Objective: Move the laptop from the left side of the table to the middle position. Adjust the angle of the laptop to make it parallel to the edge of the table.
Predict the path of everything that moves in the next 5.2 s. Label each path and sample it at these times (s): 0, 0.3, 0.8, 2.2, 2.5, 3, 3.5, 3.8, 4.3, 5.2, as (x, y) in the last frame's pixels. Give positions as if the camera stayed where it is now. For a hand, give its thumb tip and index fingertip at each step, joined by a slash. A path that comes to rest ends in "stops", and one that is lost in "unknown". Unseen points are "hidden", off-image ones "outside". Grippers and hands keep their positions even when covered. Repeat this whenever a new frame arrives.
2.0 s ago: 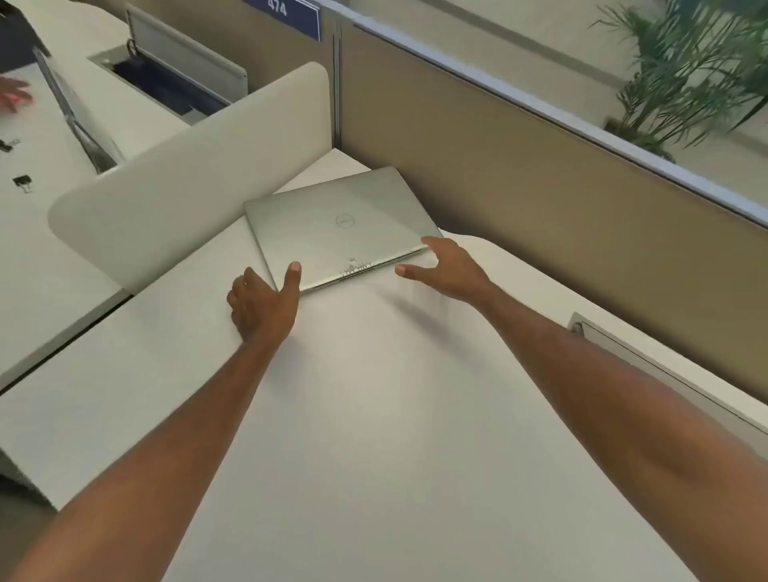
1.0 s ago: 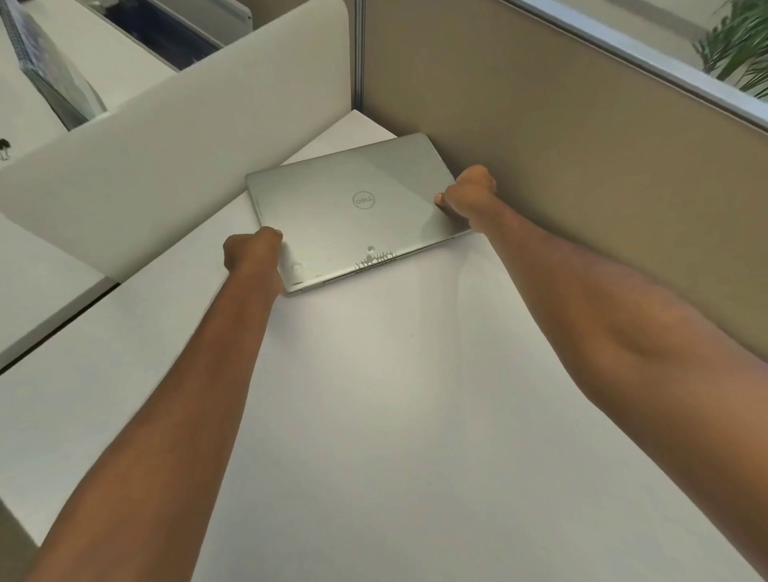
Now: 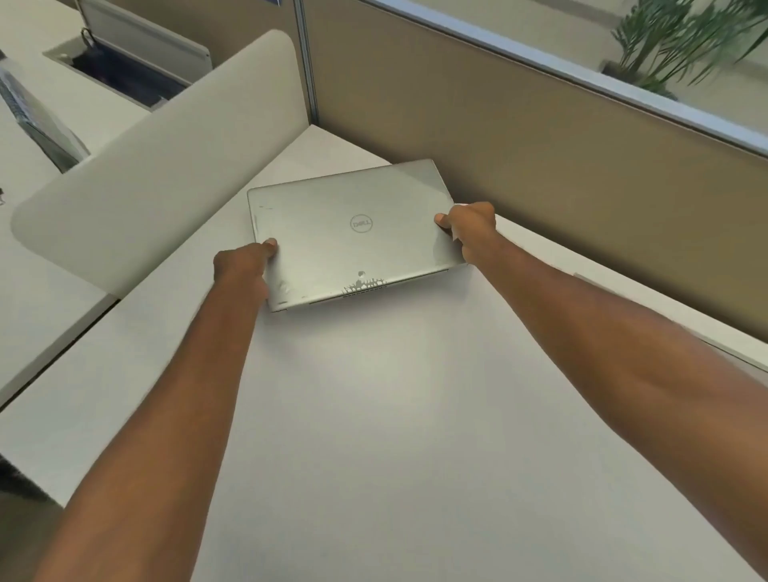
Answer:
silver Dell laptop: (360, 227) (393, 239) (487, 289) (681, 558) (670, 577) (654, 572) (651, 577) (652, 577) outside outside
left hand: (280, 239)/(256, 251) (300, 240)/(282, 249) (374, 278)/(358, 284) (534, 481)/(516, 482) (524, 494)/(504, 487) (502, 494)/(496, 497) (512, 498)/(516, 506) (499, 506)/(507, 502) (569, 488)/(538, 440) (665, 499)/(607, 446)
right hand: (440, 225)/(447, 225) (477, 243)/(489, 240) (576, 300)/(597, 299) outside outside outside outside outside outside outside

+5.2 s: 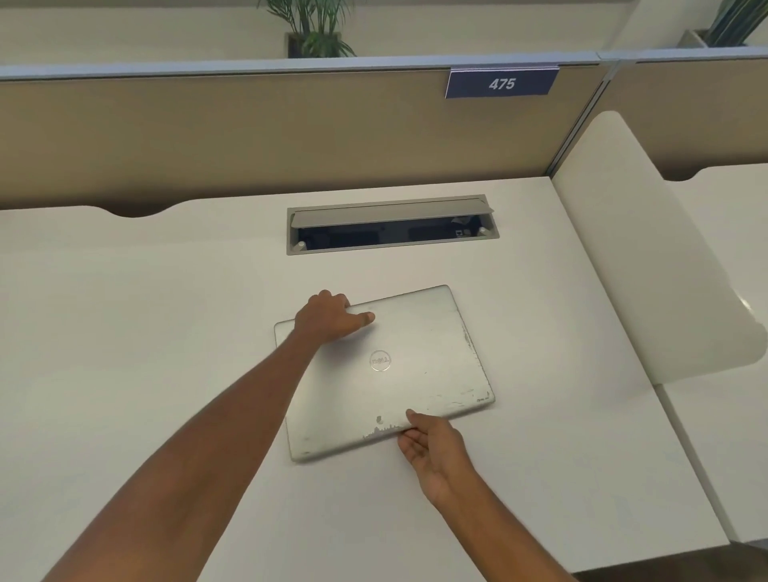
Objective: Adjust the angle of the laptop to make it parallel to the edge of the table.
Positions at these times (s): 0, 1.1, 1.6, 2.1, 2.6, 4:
silver Dell laptop: (380, 364) (377, 361) (372, 365) (373, 366) (373, 365) (363, 378)
left hand: (373, 314)/(344, 308) (325, 369)/(302, 381) (318, 392)/(299, 410) (349, 348)/(320, 321) (351, 295)/(358, 281) (288, 335)/(275, 335)
right hand: (403, 420)/(406, 422) (425, 355)/(434, 362) (420, 345)/(430, 351) (420, 397)/(434, 398) (401, 501)/(398, 482) (460, 430)/(454, 422)

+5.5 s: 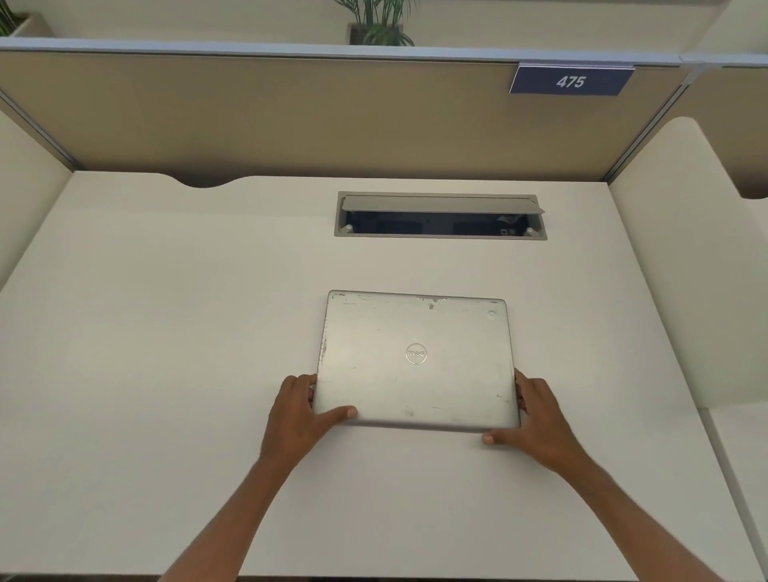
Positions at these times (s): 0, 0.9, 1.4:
left hand: (355, 411)/(322, 388) (352, 432)/(323, 399) (352, 433)/(325, 395)

